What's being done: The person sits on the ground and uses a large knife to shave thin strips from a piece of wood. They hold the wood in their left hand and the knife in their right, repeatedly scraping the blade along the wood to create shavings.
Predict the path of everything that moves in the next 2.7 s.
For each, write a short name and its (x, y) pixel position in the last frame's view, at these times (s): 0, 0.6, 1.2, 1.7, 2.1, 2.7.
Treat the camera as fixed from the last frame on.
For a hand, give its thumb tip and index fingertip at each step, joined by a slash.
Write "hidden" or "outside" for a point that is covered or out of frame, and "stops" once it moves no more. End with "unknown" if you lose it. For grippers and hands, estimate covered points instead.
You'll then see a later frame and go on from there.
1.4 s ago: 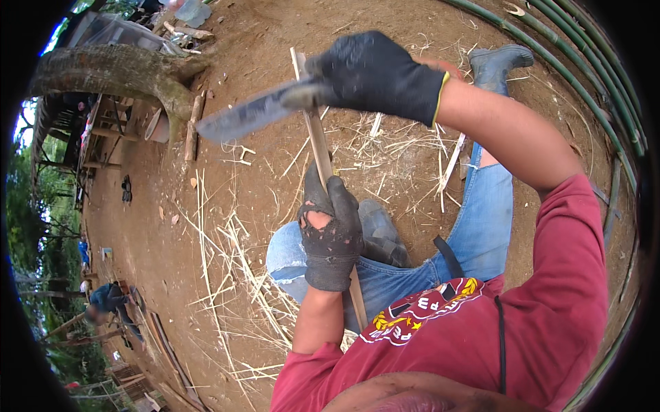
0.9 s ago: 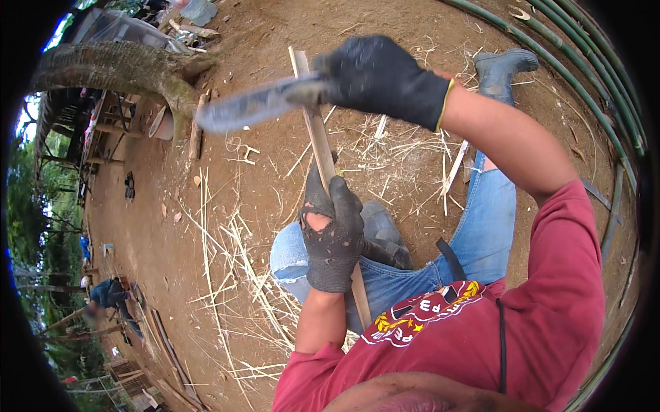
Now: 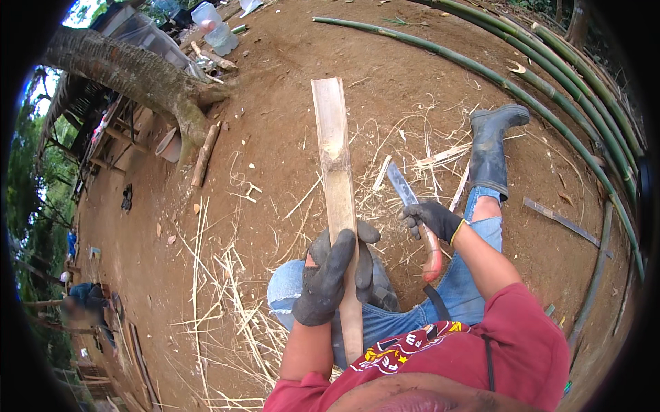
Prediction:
large knife with wooden handle: (414, 211) (330, 108) (317, 93) (428, 80) (403, 57) (302, 90)
left hand: (344, 230)/(371, 231) (354, 227)/(371, 226) (355, 230)/(370, 227) (351, 237)/(371, 237) (352, 242)/(373, 242) (334, 250)/(367, 263)
right hand: (405, 204)/(404, 212) (367, 115)/(370, 96) (355, 112)/(356, 101) (412, 92)/(415, 101) (369, 80)/(372, 98) (351, 102)/(345, 78)

